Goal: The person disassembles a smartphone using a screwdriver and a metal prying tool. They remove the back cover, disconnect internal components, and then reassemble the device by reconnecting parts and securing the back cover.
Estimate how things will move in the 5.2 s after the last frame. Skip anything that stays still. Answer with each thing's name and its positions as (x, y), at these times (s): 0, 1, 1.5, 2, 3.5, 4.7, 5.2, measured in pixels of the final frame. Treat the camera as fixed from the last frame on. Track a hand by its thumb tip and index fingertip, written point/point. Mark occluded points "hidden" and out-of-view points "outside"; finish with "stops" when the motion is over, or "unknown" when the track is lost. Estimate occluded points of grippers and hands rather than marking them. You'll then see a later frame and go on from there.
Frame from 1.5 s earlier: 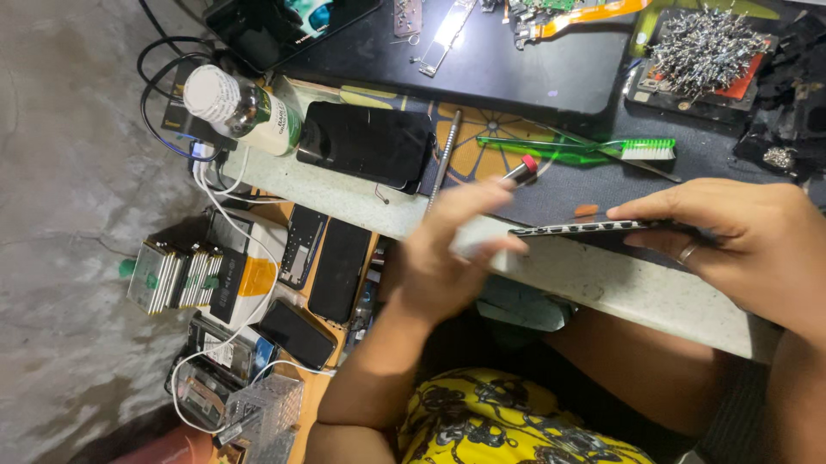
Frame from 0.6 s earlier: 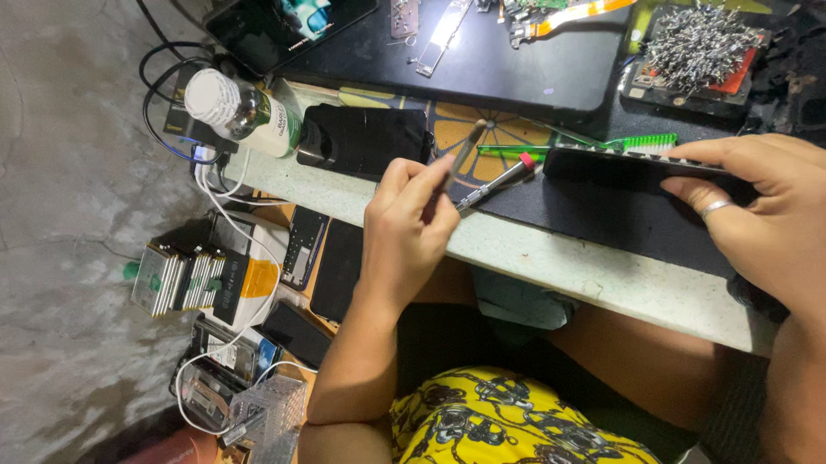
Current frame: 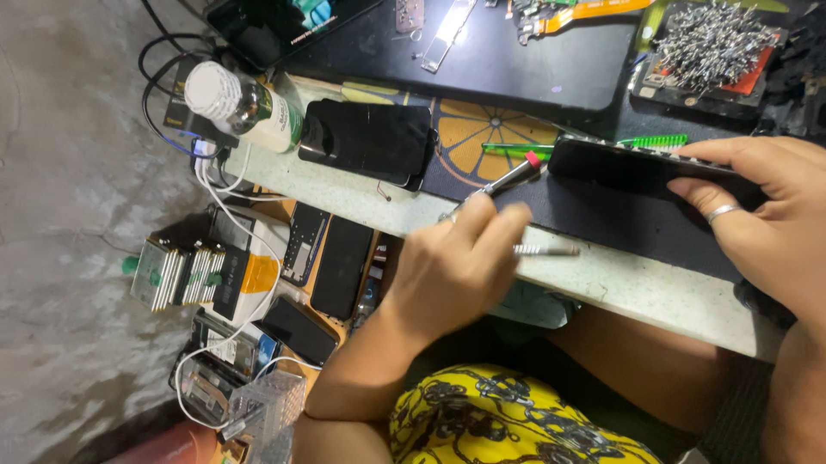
black smartphone: (648, 168) (649, 173) (651, 160) (707, 117) (697, 126) stops
silver metal prying knife: (516, 250) (522, 190) (472, 124) (505, 111) (534, 152) (536, 201) (522, 151)
left hand: (507, 243)/(513, 215) (541, 169)/(535, 151) (521, 110)/(574, 101) (564, 124)/(525, 80) (602, 148)/(573, 126) (618, 162)/(591, 155) (601, 147)/(563, 131)
right hand: (673, 176)/(684, 156) (674, 190)/(673, 167) (657, 189)/(650, 159) (663, 170)/(675, 134) (669, 187)/(673, 135) stops

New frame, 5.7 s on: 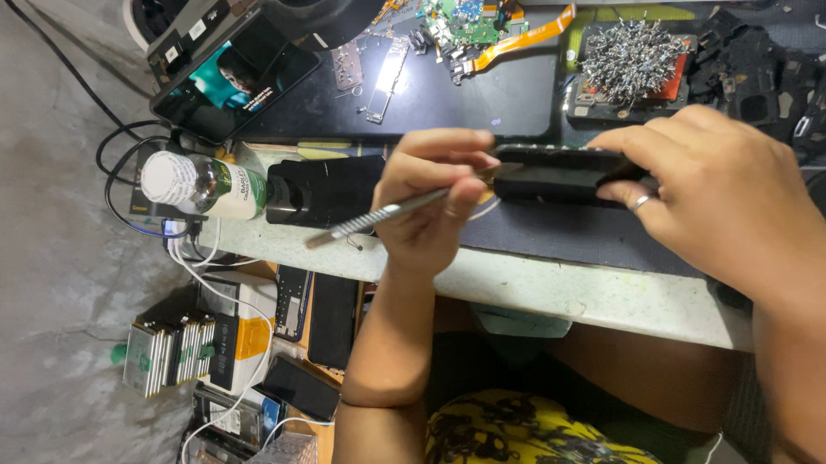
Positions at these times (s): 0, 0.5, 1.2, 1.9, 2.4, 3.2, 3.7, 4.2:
black smartphone: (578, 174) (570, 175) (574, 181) (558, 176) stops
silver metal prying knife: (403, 208) (405, 167) (469, 189) (506, 180) (506, 173) (514, 182) (518, 161) (520, 172)
left hand: (480, 185)/(466, 170) (478, 155)/(455, 143) (536, 194)/(525, 184) (556, 196)/(542, 186) (552, 185)/(538, 179) (556, 190)/(541, 182) (530, 164)/(522, 156) (533, 180)/(530, 171)
right hand: (617, 193)/(606, 149) (601, 198)/(587, 128) (581, 214)/(585, 137) (594, 193)/(592, 175) (586, 210)/(588, 166) (587, 203)/(583, 181) stops

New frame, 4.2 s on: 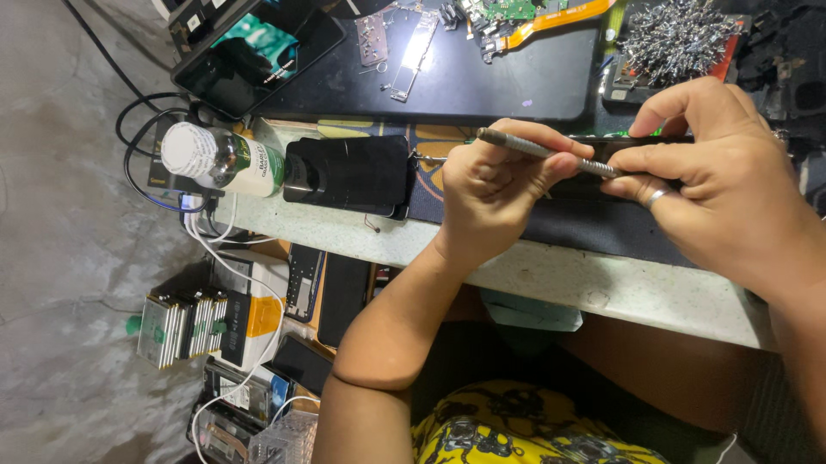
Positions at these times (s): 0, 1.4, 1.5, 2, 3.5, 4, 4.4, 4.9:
silver metal prying knife: (550, 153) (453, 118) (450, 117) (435, 127) (486, 154) (486, 160) stops
left hand: (565, 161)/(562, 152) (446, 105)/(448, 102) (458, 105)/(448, 98) (513, 138)/(487, 121) (549, 146)/(529, 131) (554, 151)/(530, 136) (556, 155)/(531, 135) (560, 158)/(536, 137)
right hand: (617, 189)/(618, 159) (614, 188)/(629, 118) (614, 186)/(626, 122) (614, 200)/(625, 131) (611, 206)/(624, 132) (614, 205)/(625, 134) (617, 206)/(624, 142) (618, 206)/(625, 141)

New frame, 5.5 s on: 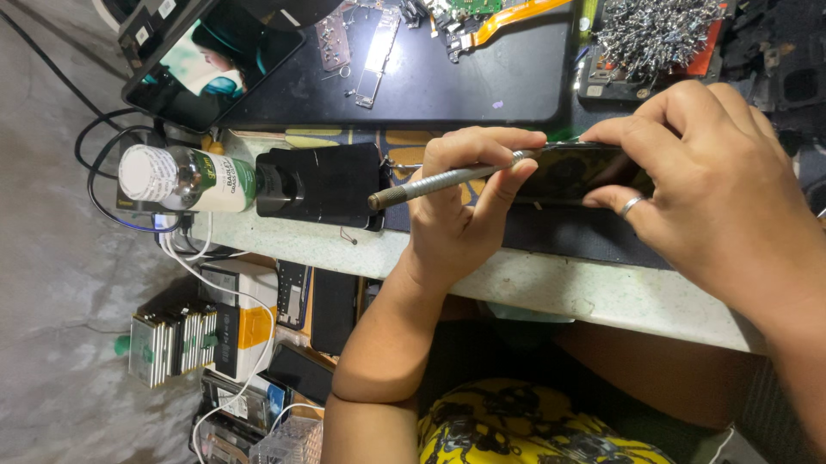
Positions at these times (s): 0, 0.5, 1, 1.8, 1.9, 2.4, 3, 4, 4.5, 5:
silver metal prying knife: (454, 177) (447, 167) (511, 252) (480, 207) (472, 190) (454, 155) (506, 255) (484, 71) (494, 230) (504, 244)
left hand: (529, 161)/(500, 147) (528, 158)/(496, 144) (556, 186)/(540, 184) (554, 165)/(522, 159) (547, 162)/(515, 155) (535, 153)/(504, 139) (557, 184)/(535, 188) (548, 133)/(512, 95) (547, 179)/(533, 174) (555, 186)/(539, 187)

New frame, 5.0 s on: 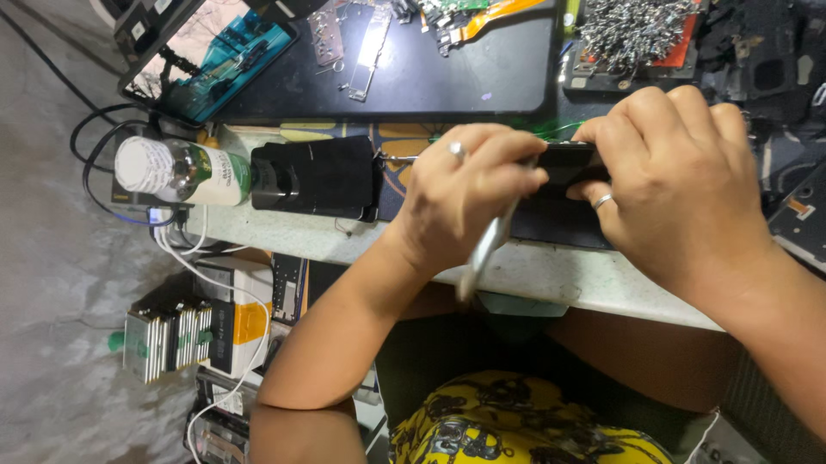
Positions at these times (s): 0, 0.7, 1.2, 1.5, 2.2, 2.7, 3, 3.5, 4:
black smartphone: (568, 160) (555, 170) (549, 164) (546, 179) (556, 182) (547, 163) (552, 163) (550, 163) (527, 166)
silver metal prying knife: (493, 235) (498, 66) (479, 56) (500, 64) (505, 75) (428, 236) (453, 240) (455, 240) (441, 238)
left hand: (542, 177)/(526, 177) (540, 134)/(515, 87) (539, 144)/(507, 107) (546, 144)/(518, 103) (542, 168)/(522, 125) (509, 198)/(487, 189) (518, 184)/(499, 182) (518, 188)/(503, 184) (510, 185)/(491, 184)
right hand: (585, 193)/(587, 138) (585, 194)/(581, 145) (583, 195)/(581, 141) (581, 185)/(591, 160) (580, 198)/(586, 174) (583, 182)/(584, 149) (587, 178)/(585, 146) (545, 170)/(561, 148) (543, 165)/(562, 154)

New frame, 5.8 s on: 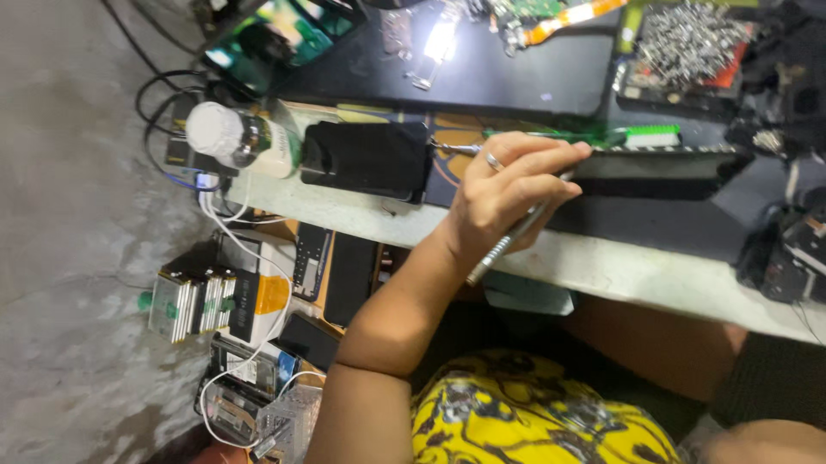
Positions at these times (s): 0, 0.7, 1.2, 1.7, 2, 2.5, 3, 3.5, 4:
black smartphone: (632, 165) (648, 185) (614, 169) (617, 157) (618, 158) (624, 158) (622, 162) stops
silver metal prying knife: (516, 232) (525, 240) (508, 229) (502, 210) (501, 218) (508, 220) (511, 232) (511, 229) (507, 236)
left hand: (574, 190)/(566, 186) (577, 202)/(574, 199) (571, 191)/(561, 185) (564, 182)/(552, 175) (566, 180)/(556, 176) (571, 182)/(562, 178) (568, 186)/(567, 182) stops

